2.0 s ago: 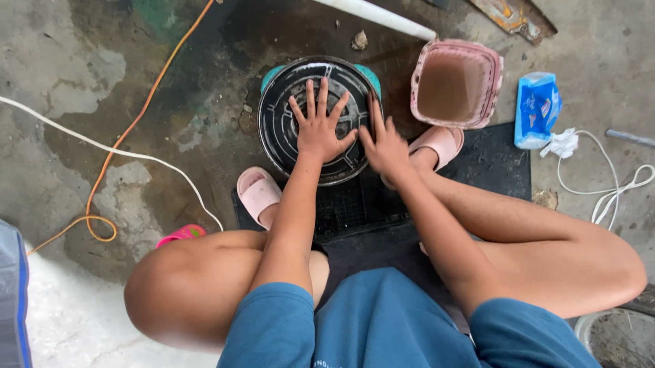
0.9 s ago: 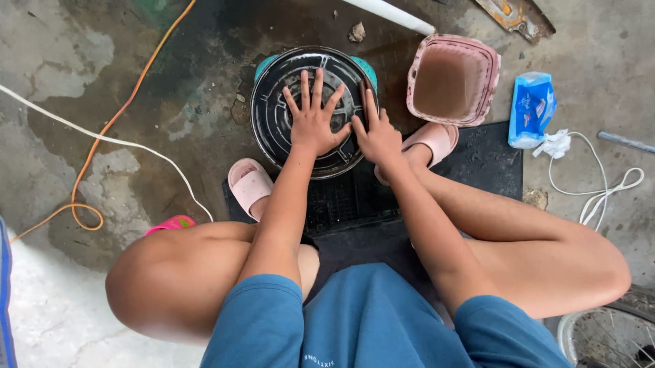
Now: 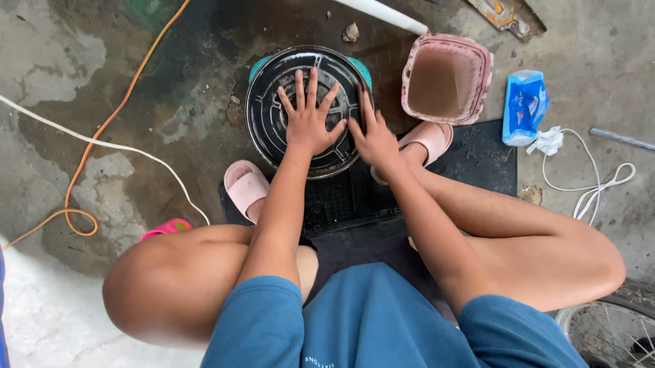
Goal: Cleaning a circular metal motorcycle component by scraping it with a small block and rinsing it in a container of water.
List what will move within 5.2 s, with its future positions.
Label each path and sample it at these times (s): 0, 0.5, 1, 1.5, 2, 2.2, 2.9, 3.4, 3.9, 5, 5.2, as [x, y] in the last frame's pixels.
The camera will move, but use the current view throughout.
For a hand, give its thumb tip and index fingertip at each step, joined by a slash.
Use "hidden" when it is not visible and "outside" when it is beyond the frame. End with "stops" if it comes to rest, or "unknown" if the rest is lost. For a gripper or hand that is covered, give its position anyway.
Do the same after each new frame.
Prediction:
small dark scraping block: [361, 97] [365, 107] [361, 112] [362, 106] [360, 97] [362, 111] [362, 102] [364, 107] [368, 112] [366, 104] [363, 98]
left hand: [346, 120]/[337, 83] [345, 119]/[337, 83] [345, 119]/[337, 82] [345, 118]/[337, 80] [345, 115]/[335, 76] [345, 116]/[335, 78] [345, 119]/[336, 80] [347, 119]/[338, 80] [351, 116]/[341, 77] [349, 142]/[338, 72] [345, 145]/[338, 75]
right hand: [351, 123]/[363, 90] [353, 131]/[365, 100] [365, 138]/[367, 109] [365, 133]/[369, 105] [364, 120]/[367, 97] [367, 137]/[370, 110] [365, 127]/[369, 101] [367, 131]/[369, 106] [369, 137]/[374, 112] [372, 127]/[369, 104] [367, 117]/[366, 92]

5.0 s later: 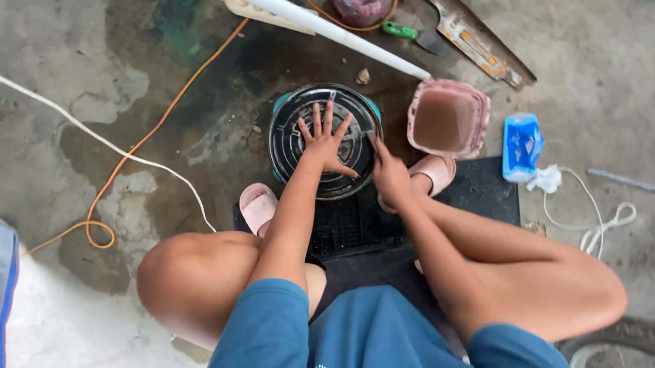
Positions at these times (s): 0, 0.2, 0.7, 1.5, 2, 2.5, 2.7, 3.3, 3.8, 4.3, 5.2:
small dark scraping block: [372, 140] [371, 135] [366, 129] [371, 135] [373, 129] [380, 132] [372, 137] [372, 137] [373, 134] [369, 154] [371, 141]
left hand: [356, 173]/[349, 113] [353, 176]/[348, 115] [353, 178]/[347, 117] [346, 187]/[350, 123] [353, 215]/[369, 195] [368, 168]/[359, 131] [357, 140]/[327, 110] [352, 146]/[329, 115] stops
right hand: [378, 160]/[376, 141] [374, 151]/[373, 130] [373, 148]/[371, 128] [373, 154]/[373, 135] [373, 151]/[377, 131] [375, 153]/[380, 131] [373, 160]/[378, 139] [374, 157]/[376, 137] [374, 154]/[376, 135] [372, 177]/[378, 154] [375, 162]/[375, 139]

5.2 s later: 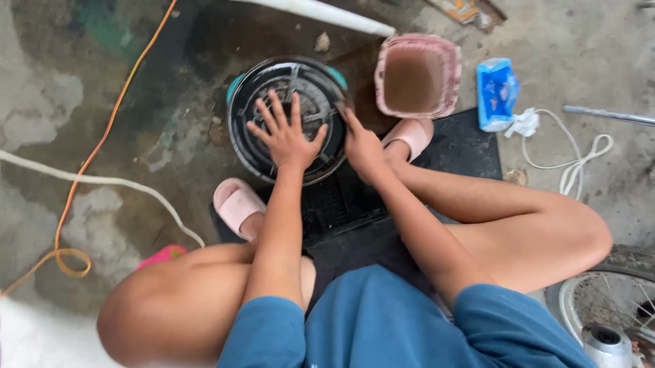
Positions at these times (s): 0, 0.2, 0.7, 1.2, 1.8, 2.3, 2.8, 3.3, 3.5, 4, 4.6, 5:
small dark scraping block: [343, 110] [335, 102] [339, 111] [341, 121] [335, 100] [339, 107] [339, 123] [340, 120] [337, 102] [341, 119] [336, 100] [338, 103]
right hand: [351, 133]/[348, 108] [344, 126]/[340, 102] [351, 135]/[346, 106] [350, 145]/[347, 119] [346, 124]/[343, 97] [347, 132]/[346, 107] [351, 148]/[347, 122] [349, 143]/[346, 117] [344, 128]/[341, 101] [349, 144]/[348, 119] [347, 122]/[343, 99] [348, 125]/[344, 104]

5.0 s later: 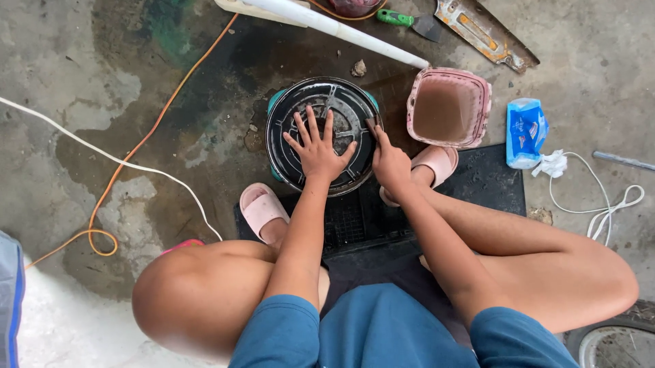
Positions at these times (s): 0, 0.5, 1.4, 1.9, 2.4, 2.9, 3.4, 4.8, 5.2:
small dark scraping block: [372, 127] [373, 134] [373, 140] [373, 128] [371, 126] [374, 141] [374, 140] [372, 119] [376, 129]
right hand: [378, 148]/[377, 128] [378, 157]/[379, 135] [378, 162]/[378, 142] [377, 148]/[376, 126] [376, 147]/[374, 123] [380, 165]/[380, 141] [381, 163]/[380, 139] [379, 139]/[376, 121] [382, 150]/[379, 130]

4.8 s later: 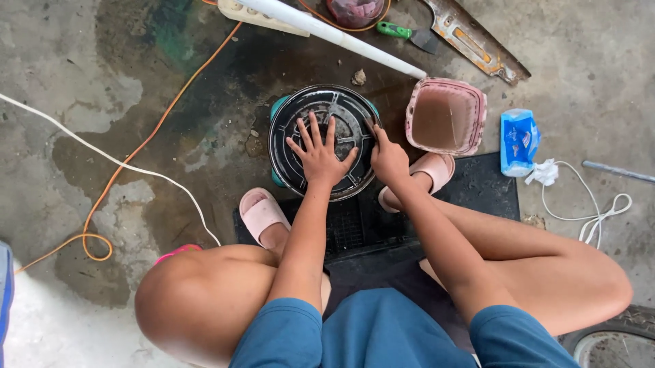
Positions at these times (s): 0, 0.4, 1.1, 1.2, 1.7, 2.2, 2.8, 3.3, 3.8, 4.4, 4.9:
small dark scraping block: [370, 126] [374, 135] [374, 146] [374, 143] [371, 123] [376, 141] [370, 119] [376, 148] [375, 139] [375, 134] [372, 131]
right hand: [377, 145]/[374, 128] [380, 156]/[377, 136] [381, 167]/[379, 148] [381, 164]/[380, 146] [380, 142]/[374, 126] [381, 162]/[379, 146] [381, 138]/[374, 122] [381, 168]/[379, 151] [382, 158]/[379, 141] [381, 154]/[378, 137] [379, 150]/[377, 133]

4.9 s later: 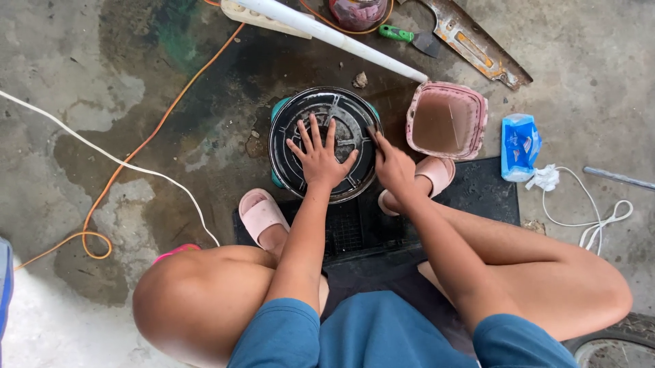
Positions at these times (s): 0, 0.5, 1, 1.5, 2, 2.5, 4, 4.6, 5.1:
small dark scraping block: [372, 134] [370, 171] [371, 172] [374, 173] [374, 176] [373, 173] [371, 129] [370, 127] [376, 140]
right hand: [378, 153]/[377, 136] [353, 191]/[373, 164] [357, 191]/[372, 167] [360, 186]/[374, 165] [362, 190]/[376, 166] [357, 196]/[374, 172] [359, 154]/[372, 126] [363, 148]/[375, 124] [364, 157]/[378, 133]

